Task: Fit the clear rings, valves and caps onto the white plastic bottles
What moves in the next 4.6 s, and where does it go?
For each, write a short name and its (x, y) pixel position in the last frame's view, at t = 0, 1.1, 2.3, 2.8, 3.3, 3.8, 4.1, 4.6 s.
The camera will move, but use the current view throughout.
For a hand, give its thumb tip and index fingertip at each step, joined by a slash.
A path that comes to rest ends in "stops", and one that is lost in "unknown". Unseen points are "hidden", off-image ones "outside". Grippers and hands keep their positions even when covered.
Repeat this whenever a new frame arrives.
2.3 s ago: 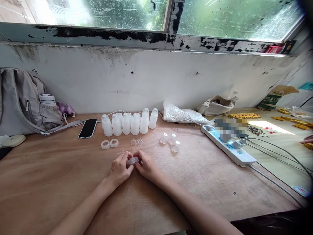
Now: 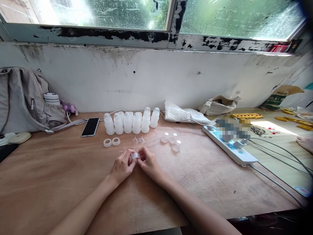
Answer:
clear ring with valve: (135, 156) (135, 155) (131, 159) (132, 158) (125, 152) stops
left hand: (132, 159)/(135, 155) (133, 159)/(134, 156) (131, 157)/(135, 156) (137, 161)/(136, 154) (126, 153)/(129, 149) (126, 152)/(126, 149) (126, 152)/(128, 148) (127, 153)/(129, 149)
right hand: (140, 159)/(139, 156) (136, 159)/(135, 155) (136, 154)/(135, 154) (139, 153)/(140, 157) (142, 151)/(142, 154) (145, 123)/(144, 124) (140, 105)/(139, 104) (134, 111)/(136, 110)

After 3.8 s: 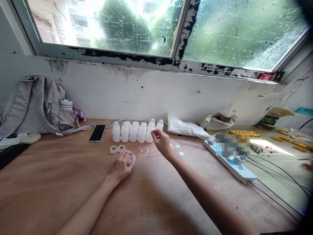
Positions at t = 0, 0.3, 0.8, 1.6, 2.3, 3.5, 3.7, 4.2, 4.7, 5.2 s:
clear ring with valve: (131, 159) (132, 159) (132, 160) (129, 152) (130, 151) (132, 154) stops
white plastic bottle: (144, 125) (144, 125) (145, 125) (141, 155) (142, 157) (144, 158) (144, 158) (145, 162) stops
left hand: (133, 160)/(133, 157) (133, 160)/(135, 156) (133, 161)/(136, 157) (127, 149)/(129, 149) (127, 150)/(128, 150) (129, 152)/(130, 152) (129, 152)/(131, 154) (130, 152)/(134, 149) (134, 155)/(133, 150) (134, 155)/(131, 148)
right hand: (152, 133)/(150, 134) (147, 116)/(145, 115) (140, 121)/(142, 121) (142, 146)/(141, 141) (141, 165)/(141, 153) (144, 163)/(145, 154) (145, 163)/(143, 154) (146, 156)/(144, 162) (147, 154)/(142, 161) (146, 155)/(140, 163)

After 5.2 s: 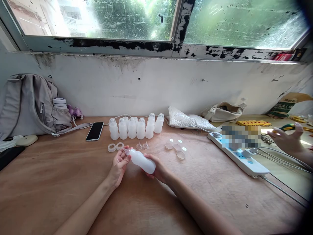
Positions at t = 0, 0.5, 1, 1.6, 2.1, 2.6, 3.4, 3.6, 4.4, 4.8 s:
clear ring with valve: (131, 153) (122, 161) (122, 160) (131, 147) (137, 149) (143, 154) (147, 167) (150, 171) (142, 158) (156, 132)
white plastic bottle: (144, 163) (134, 168) (135, 173) (132, 161) (131, 163) (133, 165) (132, 171) (135, 176) (131, 161) (144, 131)
clear dome cap: (169, 145) (169, 145) (169, 145) (169, 145) (163, 148) (149, 151) (151, 166) (154, 170) (146, 158) (162, 133)
left hand: (130, 154)/(128, 146) (130, 155)/(130, 151) (128, 154)/(128, 148) (131, 154)/(134, 153) (131, 154)/(135, 153) (133, 156)/(135, 153) (129, 156)/(134, 165) (129, 159)/(134, 170) (124, 151)/(128, 155) (119, 150)/(121, 150)
right hand: (145, 154)/(139, 161) (133, 178)/(133, 166) (135, 165)/(133, 169) (161, 144)/(161, 139) (164, 141)/(164, 138) (153, 146)/(151, 146) (151, 158)/(151, 164) (155, 161)/(153, 168) (148, 153)/(147, 154) (163, 132)/(164, 125)

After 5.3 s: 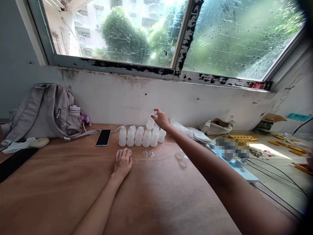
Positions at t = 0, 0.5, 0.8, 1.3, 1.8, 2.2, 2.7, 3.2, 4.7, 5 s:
clear ring with valve: (154, 119) hidden hidden hidden (150, 127) stops
white plastic bottle: (150, 124) (150, 131) stops
clear dome cap: (156, 116) (153, 120) (152, 122) (150, 125) stops
clear screw ring: (129, 152) (129, 152) (129, 153) (135, 160) (139, 162) (144, 164) (147, 165) (145, 164) (148, 165) (148, 166)
clear silicone valve teat: (151, 153) (151, 153) (151, 153) (151, 153) (153, 154) (152, 162) (151, 163) (148, 165) (148, 166) (147, 168)
left hand: (130, 157)/(132, 153) (130, 157)/(131, 152) (130, 158)/(132, 154) (136, 162)/(135, 162) (142, 164)/(141, 155) (146, 167)/(146, 159) (148, 169)/(148, 159) (147, 168)/(148, 159) (148, 169)/(149, 163) (146, 169)/(148, 163)
right hand: (152, 116)/(153, 111) (149, 126)/(149, 124) (149, 125)/(148, 123) (156, 136)/(153, 134) (154, 156)/(154, 153) (153, 163)/(150, 159) (155, 163)/(152, 158) (153, 167)/(149, 165) (152, 167)/(149, 162) (151, 169)/(149, 164)

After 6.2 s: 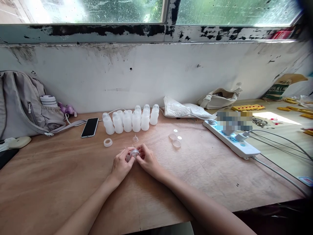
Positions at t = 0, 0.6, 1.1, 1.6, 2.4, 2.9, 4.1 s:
clear screw ring: (134, 153) (134, 155) (135, 157) (134, 154) (131, 152) (131, 154) (121, 147)
clear silicone valve teat: (135, 153) (134, 153) (134, 155) (134, 154) (135, 153) (134, 153) (123, 146)
left hand: (132, 156)/(135, 150) (134, 153)/(134, 153) (134, 153)/(133, 156) (133, 154)/(134, 151) (127, 150)/(132, 146) (136, 156)/(135, 151) (123, 147)/(124, 144)
right hand: (138, 155)/(137, 152) (135, 151)/(135, 153) (135, 152)/(135, 155) (136, 153)/(136, 152) (137, 149)/(136, 150) (138, 148)/(138, 153) (131, 114)/(128, 109)

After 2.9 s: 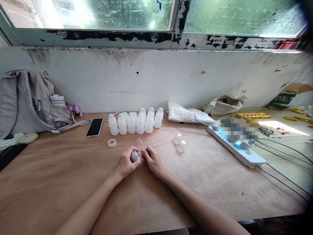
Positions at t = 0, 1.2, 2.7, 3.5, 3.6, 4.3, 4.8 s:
clear screw ring: (135, 155) (126, 148) (132, 146) (132, 147) (132, 148) (131, 149) (134, 145)
clear silicone valve teat: (138, 155) (127, 147) (134, 146) (127, 144) (127, 145) (127, 145) (130, 141)
white plastic bottle: (134, 116) (135, 115) (149, 152) (141, 152) (141, 153) (141, 163) (145, 160)
left hand: (140, 157)/(139, 153) (128, 148)/(128, 145) (132, 148)/(132, 143) (129, 145)/(131, 144) (129, 146)/(132, 144) (130, 148)/(131, 142) (131, 149)/(131, 141)
right hand: (142, 150)/(143, 155) (136, 116)/(133, 111) (148, 139)/(146, 142) (139, 158)/(139, 145) (139, 158)/(139, 146) (139, 153)/(135, 154) (145, 147)/(135, 152)

